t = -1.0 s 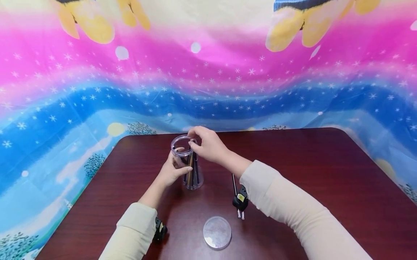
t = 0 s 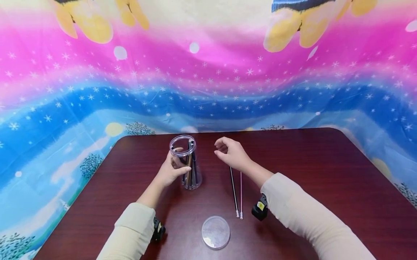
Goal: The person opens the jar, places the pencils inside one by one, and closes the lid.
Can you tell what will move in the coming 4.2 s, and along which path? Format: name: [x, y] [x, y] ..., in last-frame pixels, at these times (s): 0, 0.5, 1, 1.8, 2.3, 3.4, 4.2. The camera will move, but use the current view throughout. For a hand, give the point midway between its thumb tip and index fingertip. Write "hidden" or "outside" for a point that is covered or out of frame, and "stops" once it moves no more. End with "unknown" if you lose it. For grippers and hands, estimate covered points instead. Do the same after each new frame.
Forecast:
pink pencil: [241, 191] [241, 191] [241, 191] [241, 191] [248, 191] [244, 171] [227, 147]
right hand: [217, 150] [232, 157] [240, 166] [242, 178] [244, 177] [242, 152] [226, 126]

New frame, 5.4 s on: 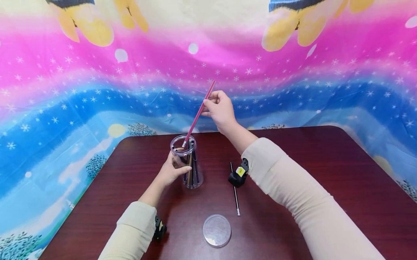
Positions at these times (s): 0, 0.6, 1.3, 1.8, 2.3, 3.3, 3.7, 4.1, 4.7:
pink pencil: [199, 114] [189, 124] [187, 147] hidden hidden hidden hidden hidden hidden
right hand: [207, 98] [193, 109] [185, 130] [183, 137] [184, 135] [206, 141] [214, 150] [224, 159] [231, 171]

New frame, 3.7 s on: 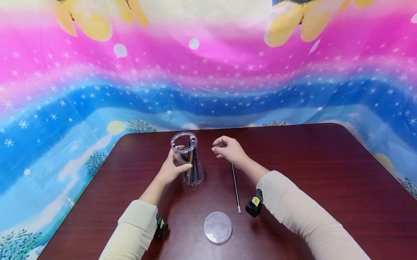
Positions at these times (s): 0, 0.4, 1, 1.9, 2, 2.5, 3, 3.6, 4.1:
black striped pencil: [235, 186] [235, 186] [235, 186] [236, 186] [239, 185] [240, 185] [238, 166] [225, 137] [213, 123]
right hand: [215, 148] [225, 157] [232, 169] [235, 176] [235, 175] [237, 174] [236, 153] [227, 125] [219, 109]

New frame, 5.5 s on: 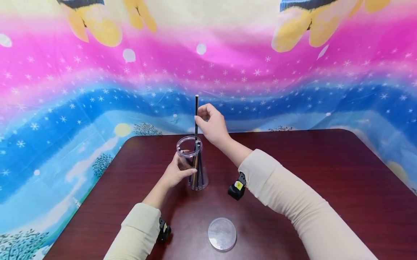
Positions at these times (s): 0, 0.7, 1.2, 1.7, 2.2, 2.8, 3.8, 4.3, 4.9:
black striped pencil: [196, 129] [195, 142] [195, 144] hidden hidden hidden hidden hidden hidden
right hand: [198, 114] [193, 124] [193, 125] [191, 130] [193, 132] [194, 133] [215, 155] [223, 178] [226, 204]

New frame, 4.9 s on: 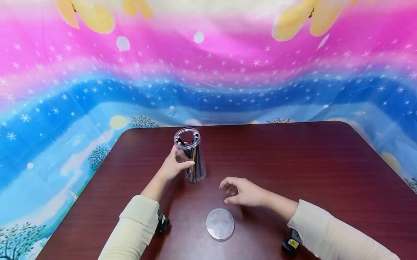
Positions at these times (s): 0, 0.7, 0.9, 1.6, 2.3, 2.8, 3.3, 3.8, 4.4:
clear round jar lid: [220, 224] [220, 224] [220, 226] [219, 224] [222, 189] [217, 161] [202, 145] [192, 140] [186, 138]
right hand: [225, 196] [221, 230] [221, 235] [219, 228] [221, 191] [216, 164] [201, 147] [190, 142] [185, 139]

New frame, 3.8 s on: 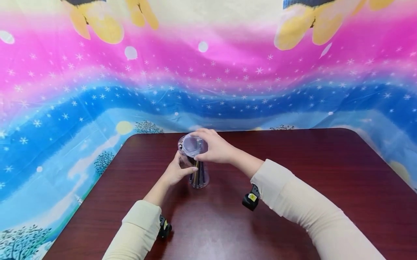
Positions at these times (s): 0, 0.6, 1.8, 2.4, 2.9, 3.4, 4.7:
right hand: [193, 147] [188, 144] [188, 140] [189, 141] [189, 142] stops

